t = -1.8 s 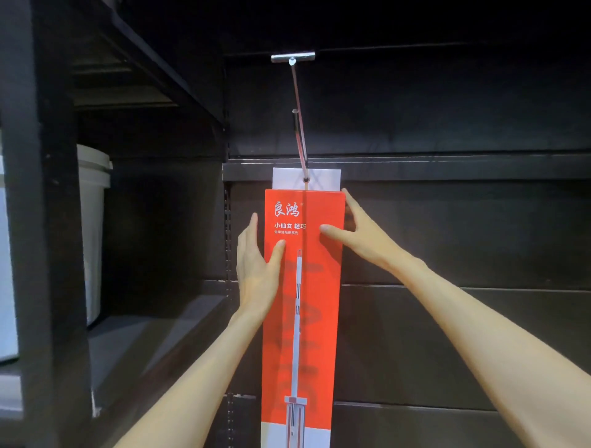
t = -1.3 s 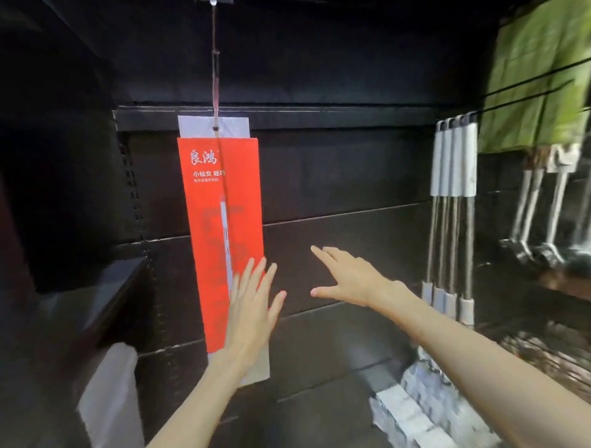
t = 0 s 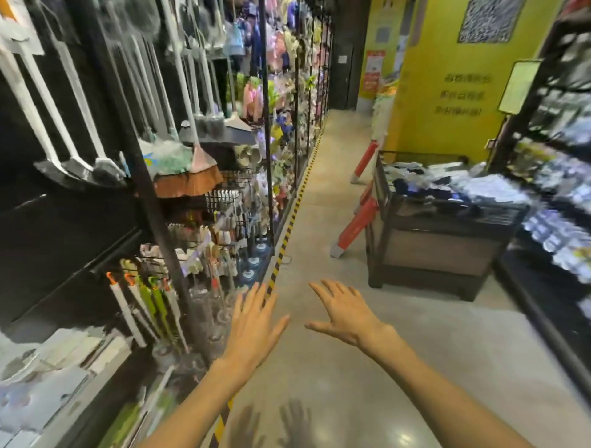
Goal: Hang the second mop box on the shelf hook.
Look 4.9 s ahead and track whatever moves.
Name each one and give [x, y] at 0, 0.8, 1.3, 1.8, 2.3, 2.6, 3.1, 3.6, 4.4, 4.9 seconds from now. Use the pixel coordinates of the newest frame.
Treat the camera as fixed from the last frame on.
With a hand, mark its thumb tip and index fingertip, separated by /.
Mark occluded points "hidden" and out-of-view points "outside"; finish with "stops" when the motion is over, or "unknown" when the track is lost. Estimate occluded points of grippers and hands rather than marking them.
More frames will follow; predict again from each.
red mop box: [356, 226] [356, 226] [356, 226] [356, 226] [356, 226] [356, 226] [356, 226] [360, 229] [356, 224] [361, 196]
left hand: [290, 311]/[277, 286] [336, 206]/[333, 202] [340, 183]/[334, 184] [336, 174]/[333, 176] [353, 169]/[355, 170] [360, 176]/[362, 176] [365, 195]/[368, 198] [362, 208]/[371, 211] [355, 202]/[365, 203] [359, 172]/[370, 175]
right hand: [305, 322]/[312, 280] [346, 219]/[353, 204] [347, 188]/[350, 177] [343, 171]/[349, 169] [356, 169]/[367, 174] [362, 175]/[372, 183] [365, 197]/[375, 202] [365, 203]/[376, 211] [359, 200]/[369, 203] [363, 170]/[374, 173]

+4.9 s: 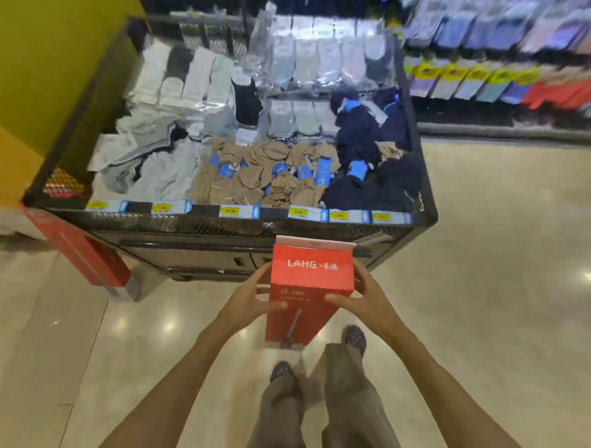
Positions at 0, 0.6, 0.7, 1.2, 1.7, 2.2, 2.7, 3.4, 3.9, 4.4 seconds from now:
red mop box: [305, 297] [500, 286] [564, 291] outside outside outside outside hidden hidden hidden
left hand: [290, 308]/[279, 265] [551, 280]/[538, 220] outside outside outside outside unknown
right hand: [324, 296]/[338, 257] outside outside outside outside unknown

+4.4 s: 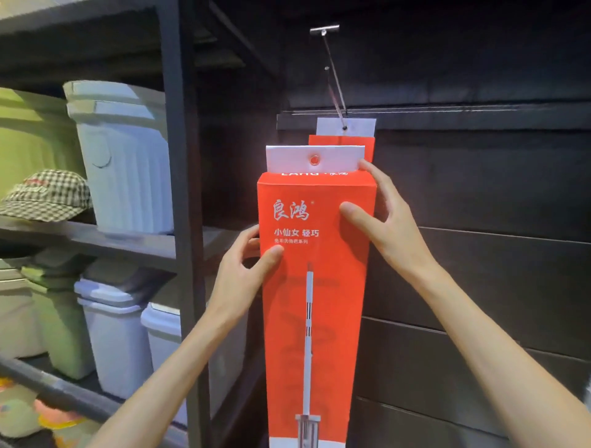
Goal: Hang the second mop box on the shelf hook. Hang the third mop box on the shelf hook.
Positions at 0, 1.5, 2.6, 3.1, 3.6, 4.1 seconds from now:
red mop box: [314, 309] [302, 229] [324, 229] [310, 241] [310, 241] hidden
left hand: [282, 242]/[273, 225] [292, 162]/[292, 158] [311, 166]/[317, 170] [320, 203]/[316, 171] [422, 379]/[426, 348] outside
right hand: [342, 204]/[360, 158] [348, 129]/[370, 97] [350, 142]/[363, 125] [359, 187]/[390, 153] [460, 414]/[491, 358] outside

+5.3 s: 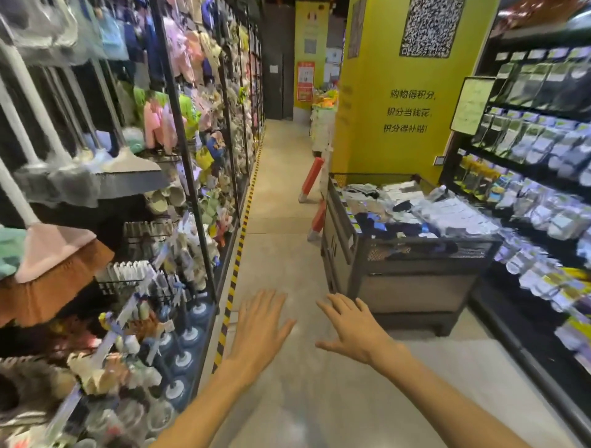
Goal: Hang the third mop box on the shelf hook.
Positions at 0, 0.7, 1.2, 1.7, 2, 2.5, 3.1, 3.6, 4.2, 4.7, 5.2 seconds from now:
red mop box: [318, 221] [318, 221] [318, 221] [318, 221] [318, 221] [318, 221] [318, 221] [318, 221] [330, 221] [327, 215] [323, 190]
left hand: [295, 317]/[285, 292] [285, 210]/[278, 208] [274, 175]/[271, 176] [274, 159]/[273, 160] [279, 154]/[276, 162] [304, 154]/[305, 159] [320, 170]/[324, 171] [327, 188]/[331, 189] [326, 197]/[332, 198] [322, 188]/[328, 190] [319, 161]/[326, 164]
right hand: [315, 339]/[318, 296] [298, 216]/[301, 203] [282, 182]/[288, 176] [280, 165]/[285, 158] [286, 159]/[291, 155] [306, 162]/[314, 161] [324, 169]/[331, 171] [330, 188]/[340, 192] [332, 189]/[340, 196] [327, 184]/[335, 188] [323, 159]/[331, 160]

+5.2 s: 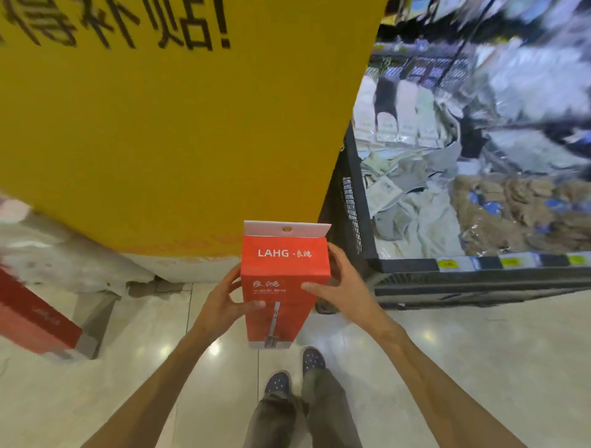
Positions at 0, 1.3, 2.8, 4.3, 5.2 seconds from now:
red mop box: [282, 291] outside outside outside hidden
left hand: [270, 301]/[252, 264] outside outside unknown
right hand: [302, 282]/[319, 243] outside outside unknown

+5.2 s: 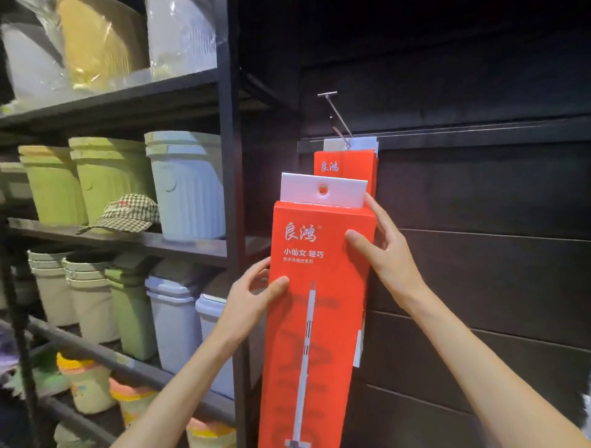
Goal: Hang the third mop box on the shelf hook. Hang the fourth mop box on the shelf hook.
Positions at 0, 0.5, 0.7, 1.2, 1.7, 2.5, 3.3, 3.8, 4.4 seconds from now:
red mop box: [312, 333] [316, 250] [314, 232] [310, 221] [314, 224] [327, 234] [319, 247] [319, 247] hidden
left hand: [288, 276]/[282, 258] [298, 219]/[295, 205] [296, 206]/[295, 191] [296, 189]/[300, 182] [302, 190]/[305, 188] [313, 192]/[318, 192] [321, 222]/[306, 188] [429, 342]/[430, 317] outside
right hand: [346, 229]/[365, 192] [343, 179]/[360, 143] [345, 164]/[362, 124] [344, 143]/[364, 113] [344, 151]/[363, 124] [351, 158]/[364, 139] [357, 197]/[386, 168] [465, 359]/[498, 314] unknown

